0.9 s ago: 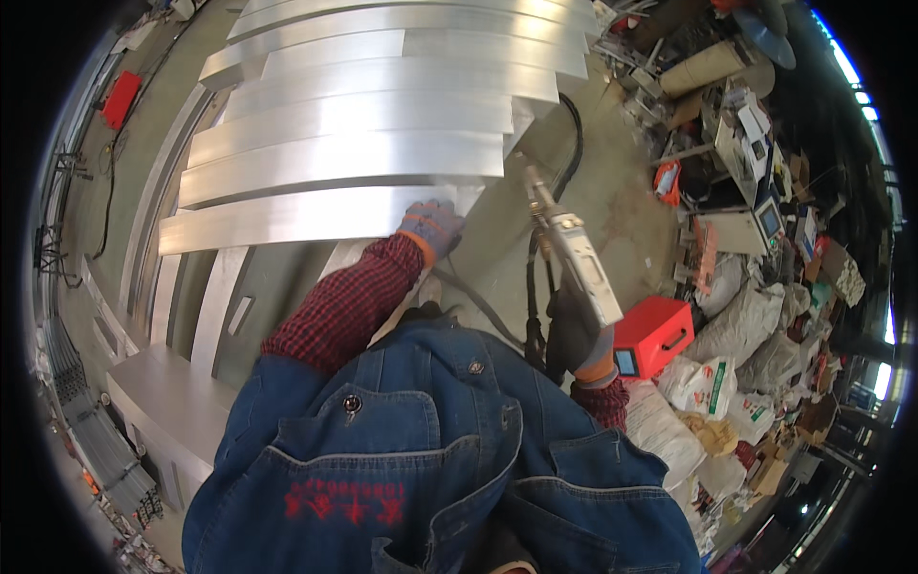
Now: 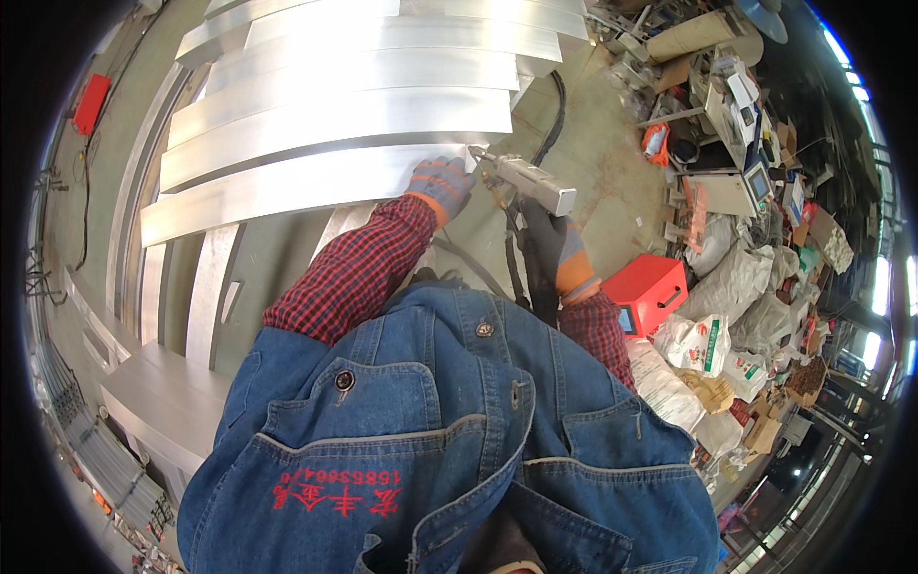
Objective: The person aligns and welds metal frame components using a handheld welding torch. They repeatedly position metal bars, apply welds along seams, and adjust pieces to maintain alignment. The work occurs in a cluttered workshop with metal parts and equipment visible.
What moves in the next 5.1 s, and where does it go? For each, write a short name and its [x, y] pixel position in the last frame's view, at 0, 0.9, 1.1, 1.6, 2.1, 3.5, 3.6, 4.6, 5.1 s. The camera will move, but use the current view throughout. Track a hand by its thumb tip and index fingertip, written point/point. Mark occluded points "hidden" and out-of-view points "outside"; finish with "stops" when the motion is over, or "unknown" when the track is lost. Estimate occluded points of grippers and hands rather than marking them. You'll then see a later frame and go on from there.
handheld welding torch: [531, 184] [531, 186] [530, 185] [533, 187] [531, 187] [532, 191] [532, 193] [535, 225] [535, 224]
left hand: [465, 197]/[463, 184] [464, 195]/[465, 183] [465, 196]/[465, 184] [465, 195]/[464, 183] [464, 194]/[464, 184] [466, 195]/[465, 183] [466, 194]/[466, 182] [384, 200]/[397, 184] [382, 203]/[394, 188]
right hand: [527, 198]/[518, 193] [526, 200]/[520, 198] [527, 199]/[520, 198] [528, 202]/[521, 197] [524, 204]/[518, 200] [524, 209]/[515, 209] [525, 211]/[516, 211] [527, 242]/[521, 237] [528, 240]/[521, 237]

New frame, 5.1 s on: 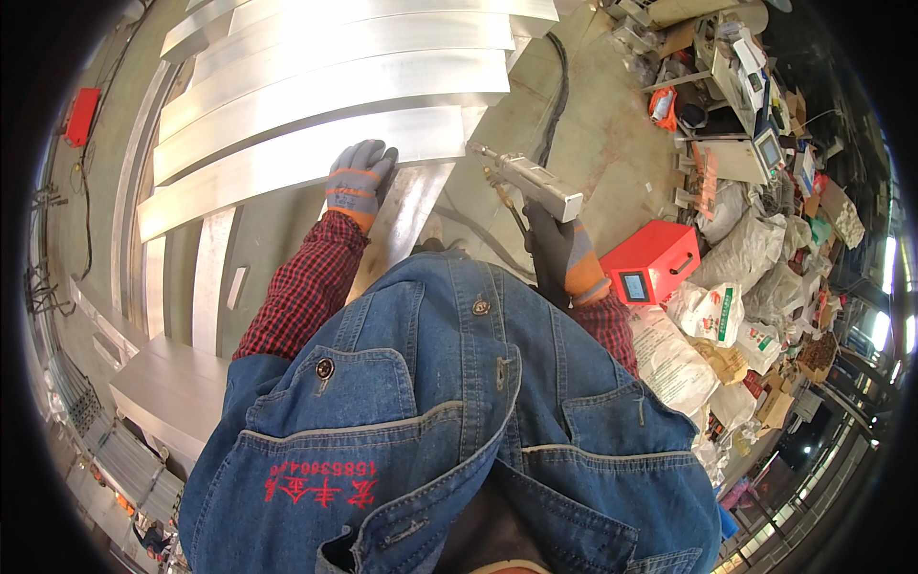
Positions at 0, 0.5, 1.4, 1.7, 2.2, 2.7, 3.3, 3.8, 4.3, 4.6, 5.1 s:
handheld welding torch: [538, 185] [538, 185] [538, 186] [538, 190] [558, 202] [581, 205] [572, 222] [569, 209] [554, 175] [546, 163] [535, 144]
rectangular metal bar: [294, 156] [296, 154] [297, 155] [298, 155] [291, 157] [286, 175] [301, 181] [298, 198] [296, 179] stops
left hand: [380, 174]/[391, 157] [380, 174]/[390, 158] [382, 174]/[390, 159] [381, 173]/[391, 155] [327, 182]/[313, 130] [312, 196]/[297, 154] [328, 203]/[308, 139] [326, 189]/[316, 150] [361, 166]/[354, 139] [446, 157]/[462, 136] [449, 149]/[474, 136]
right hand: [532, 202]/[525, 199] [530, 203]/[523, 201] [530, 205]/[521, 196] [528, 210]/[520, 201] [541, 237]/[543, 217] [549, 231]/[548, 228] [554, 241]/[557, 234] [548, 225]/[551, 213] [535, 191]/[539, 182] [530, 181]/[535, 178] [516, 162]/[524, 170]

